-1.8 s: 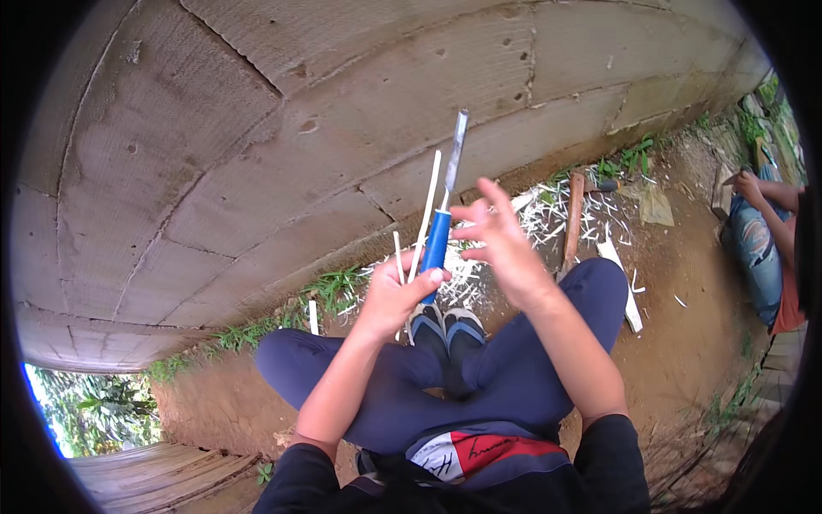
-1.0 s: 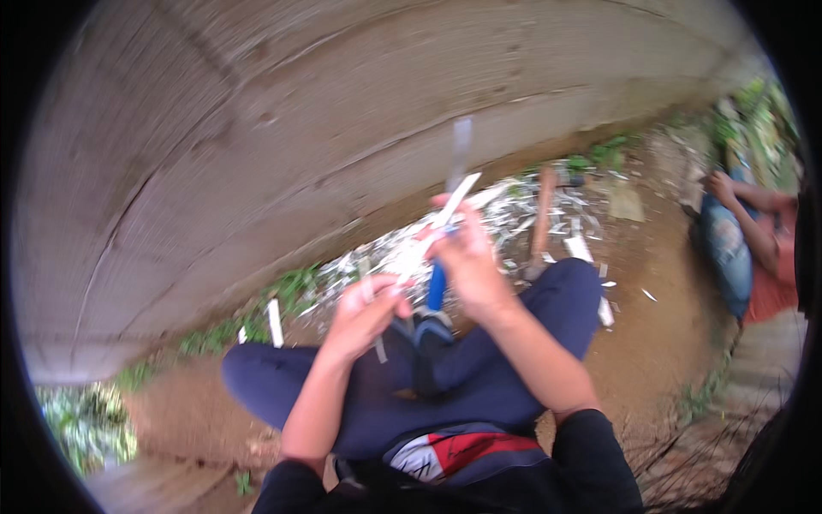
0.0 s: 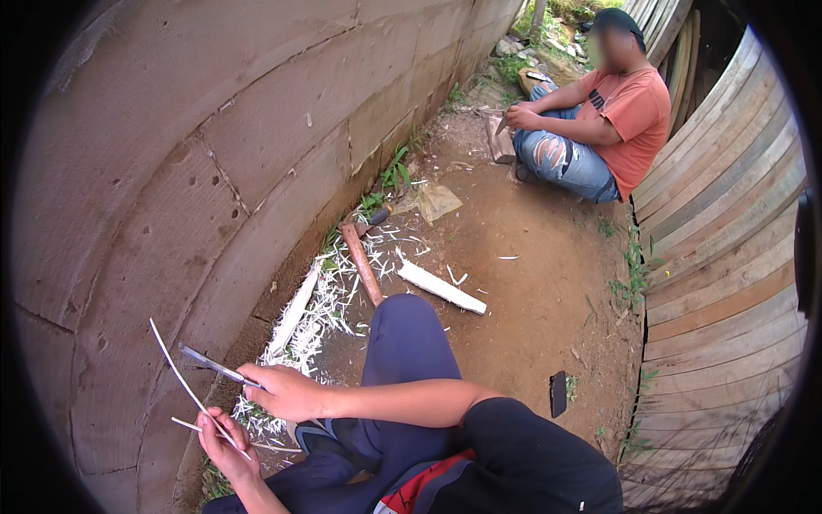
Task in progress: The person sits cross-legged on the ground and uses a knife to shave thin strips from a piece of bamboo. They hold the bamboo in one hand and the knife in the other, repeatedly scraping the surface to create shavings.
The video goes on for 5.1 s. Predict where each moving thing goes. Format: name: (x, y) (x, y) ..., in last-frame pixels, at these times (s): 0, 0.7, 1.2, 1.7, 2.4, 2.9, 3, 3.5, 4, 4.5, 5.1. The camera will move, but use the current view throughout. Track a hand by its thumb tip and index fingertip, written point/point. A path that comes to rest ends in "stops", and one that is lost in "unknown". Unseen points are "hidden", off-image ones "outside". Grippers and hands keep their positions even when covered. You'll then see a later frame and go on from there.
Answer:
blue-handled carving knife: (254, 383) (258, 411) (258, 416) (269, 411) (261, 417) (263, 385) (264, 389) (261, 396) (266, 388) (264, 385) (294, 366)
long pale bamboo strip: (193, 393) (183, 386) (185, 382) (211, 376) (206, 378) (227, 366) (227, 367) (236, 365) (227, 364) (227, 364) (252, 371)
thin pale bamboo strip: (231, 438) (218, 434) (213, 437) (243, 441) (239, 442) (261, 437) (262, 439) (264, 438) (258, 440) (257, 443) (273, 452)
left hand: (200, 417)/(213, 411) (195, 414)/(208, 404) (202, 413)/(198, 399) (235, 418)/(232, 403) (230, 414)/(214, 395) (255, 412)/(240, 391) (257, 414)/(242, 392) (260, 414)/(247, 394) (254, 414)/(237, 391) (256, 419)/(239, 394) (275, 426)/(259, 403)
right hand: (248, 390)/(243, 375) (273, 421)/(240, 402) (268, 422)/(242, 406) (286, 424)/(261, 404) (288, 433)/(258, 414) (288, 409)/(257, 382) (290, 411)/(259, 383) (287, 415)/(257, 390) (288, 409)/(261, 381) (286, 406)/(258, 375) (275, 373)/(272, 343)

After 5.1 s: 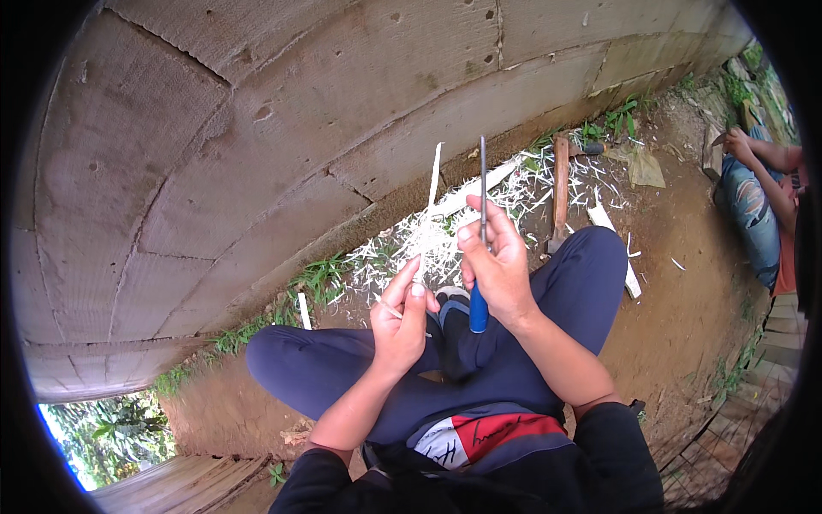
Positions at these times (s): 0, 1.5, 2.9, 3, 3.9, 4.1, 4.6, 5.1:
blue-handled carving knife: (483, 236) (400, 283) (403, 276) (403, 274) (428, 241) (466, 243) (457, 250) (507, 228)
long pale bamboo strip: (429, 218) (360, 211) (355, 222) (358, 221) (413, 232) (394, 222) (390, 216) (465, 249)
thin pale bamboo strip: (396, 312) (353, 293) (359, 300) (361, 298) (397, 319) (379, 312) (369, 311) (401, 330)
left hand: (418, 288)/(415, 255) (360, 260)/(356, 232) (357, 265)/(354, 238) (360, 265)/(357, 239) (408, 287)/(409, 260) (390, 281)/(390, 254) (388, 282)/(382, 253) (431, 308)/(435, 281)
right hand: (462, 233)/(469, 202) (420, 316)/(398, 270) (425, 309)/(403, 263) (423, 306)/(403, 264) (437, 269)/(436, 223) (455, 255)/(459, 209) (440, 257)/(456, 214) (499, 214)/(494, 184)

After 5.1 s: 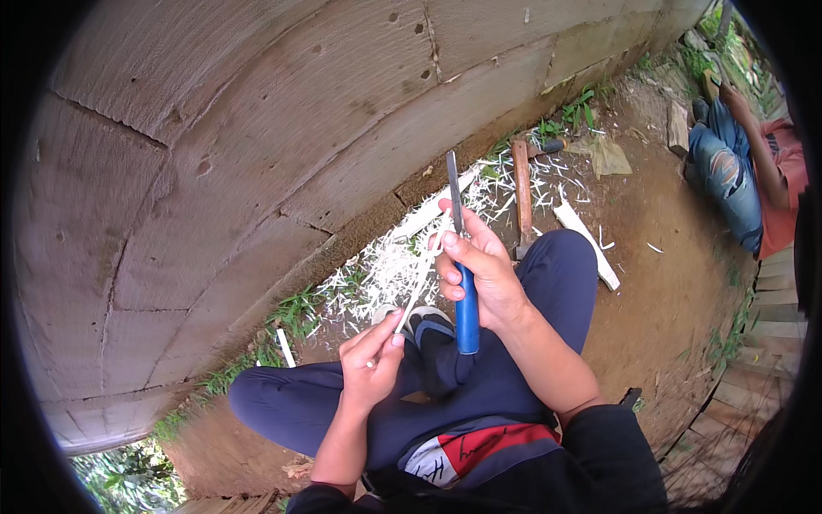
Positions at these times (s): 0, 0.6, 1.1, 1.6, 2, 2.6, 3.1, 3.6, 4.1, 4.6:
blue-handled carving knife: (461, 251) (474, 242) (407, 287) (393, 300) (386, 304) (386, 295) (378, 301) (373, 320) (367, 326) (363, 327)
long pale bamboo strip: (421, 276) (394, 256) (343, 266) (325, 265) (328, 264) (335, 256) (328, 260) (323, 293) stops
thin pale bamboo strip: (370, 364) (370, 348) (345, 341) (333, 341) (333, 341) (337, 340) (335, 338) (324, 334) stops
left hand: (397, 338)/(396, 312) (379, 321)/(379, 293) (338, 307)/(350, 281) (323, 308)/(330, 278) (325, 308)/(328, 279) (335, 309)/(337, 280) (337, 309)/(333, 284) (321, 307)/(323, 304) (318, 306)/(319, 290) (323, 308)/(324, 293)
right hand: (449, 239)/(444, 205) (447, 240)/(457, 203) (406, 302)/(393, 267) (408, 320)/(374, 279) (407, 326)/(365, 288) (408, 323)/(371, 280) (406, 328)/(368, 290) (399, 342)/(359, 309) (395, 347)/(357, 315) (388, 356)/(355, 321)

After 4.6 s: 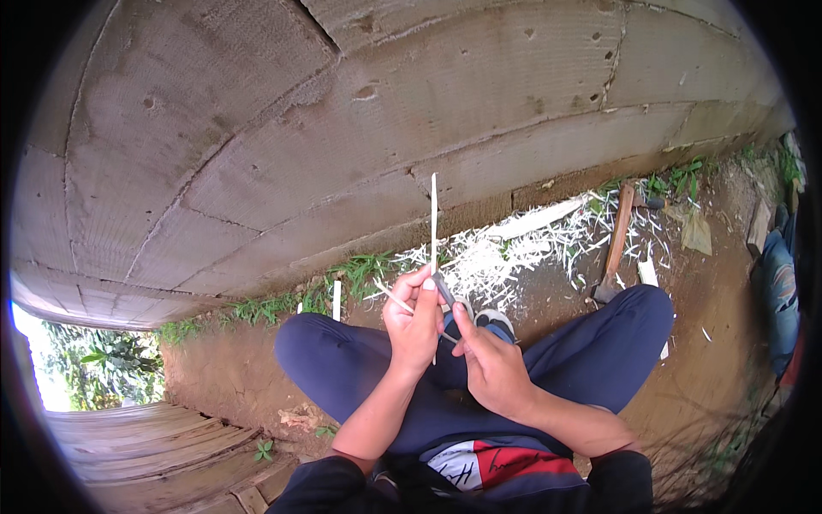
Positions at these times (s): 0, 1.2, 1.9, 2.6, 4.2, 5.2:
blue-handled carving knife: (461, 314) (471, 297) (462, 307) (466, 309) (475, 298) (472, 292)
long pale bamboo strip: (434, 263) (442, 273) (430, 269) (429, 269) (440, 272) (450, 277)
thin pale bamboo strip: (415, 312) (426, 319) (415, 311) (419, 316) (428, 320) (429, 323)
left hand: (428, 282)/(433, 267) (436, 284)/(442, 263) (425, 277)/(430, 252) (423, 279)/(428, 251) (433, 283)/(434, 256) (442, 290)/(447, 266)
right hand: (471, 349)/(459, 306) (484, 332)/(471, 284) (476, 339)/(462, 293) (481, 340)/(463, 295) (483, 334)/(474, 285) (473, 325)/(475, 280)

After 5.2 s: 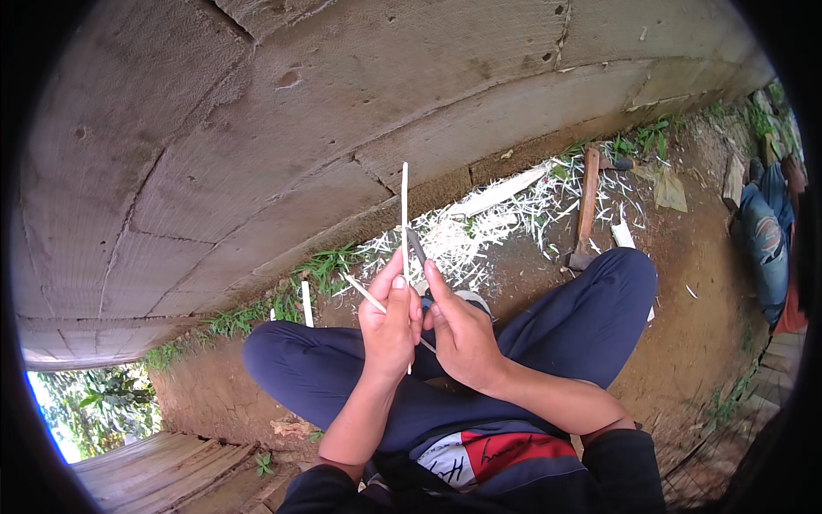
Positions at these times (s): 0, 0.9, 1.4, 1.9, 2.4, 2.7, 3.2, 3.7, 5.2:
blue-handled carving knife: (432, 276) (424, 286) (418, 284) (421, 281) (465, 265) (433, 279) (554, 228) (556, 235) (421, 305)
long pale bamboo strip: (406, 263) (402, 266) (395, 268) (399, 269) (423, 278) (404, 270) (445, 286) (471, 282) (383, 257)
thin pale bamboo strip: (390, 315) (388, 312) (382, 313) (384, 314) (408, 324) (391, 318) (407, 331) (421, 327) (367, 305)
left hand: (399, 279)/(402, 251) (398, 279)/(399, 252) (391, 282)/(396, 255) (394, 280)/(397, 254) (416, 286)/(424, 262) (396, 277)/(404, 253) (433, 304)/(439, 276) (459, 312)/(462, 286) (377, 274)/(377, 243)
right hand: (438, 312)/(433, 263) (436, 319)/(427, 269) (430, 319)/(423, 268) (430, 319)/(423, 268) (465, 284)/(467, 235) (443, 309)/(436, 258) (533, 219)/(554, 179) (538, 223)/(560, 184) (433, 342)/(418, 294)

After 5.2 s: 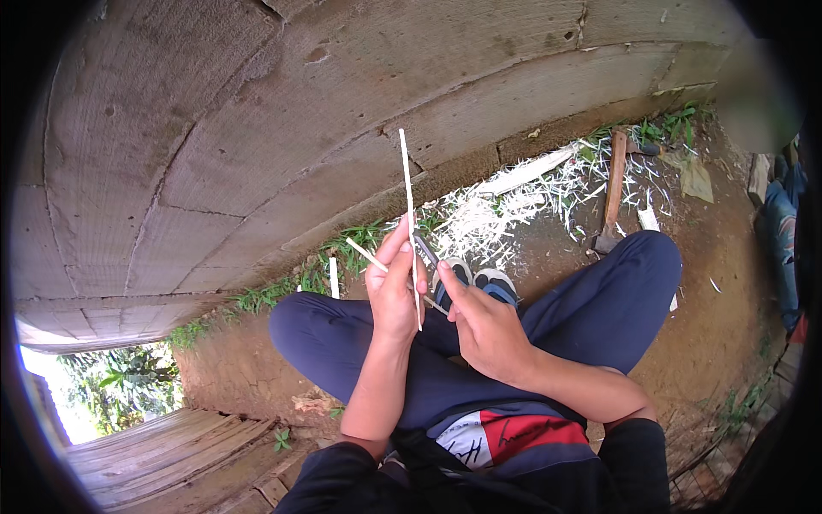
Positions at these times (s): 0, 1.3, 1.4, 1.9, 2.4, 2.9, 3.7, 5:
blue-handled carving knife: (448, 276) (442, 268) (443, 268) (446, 262) (446, 260) (496, 245) (478, 241) (467, 245)
long pale bamboo strip: (412, 229) (421, 221) (414, 219) (422, 219) (425, 222) (425, 235) (456, 230) (446, 227)
thin pale bamboo strip: (396, 275) (407, 277) (404, 277) (413, 279) (416, 280) (418, 286) (437, 297) (429, 293)
left hand: (406, 245)/(407, 215) (419, 248)/(420, 223) (416, 245)/(417, 219) (424, 247)/(421, 221) (427, 249)/(423, 221) (420, 250)/(418, 223) (452, 268)/(450, 235) (439, 262)/(440, 232)
right hand: (459, 315)/(446, 265) (453, 306)/(443, 256) (455, 308)/(444, 259) (457, 303)/(449, 251) (458, 295)/(450, 243) (496, 256)/(497, 209) (485, 271)/(481, 217) (476, 282)/(469, 227)

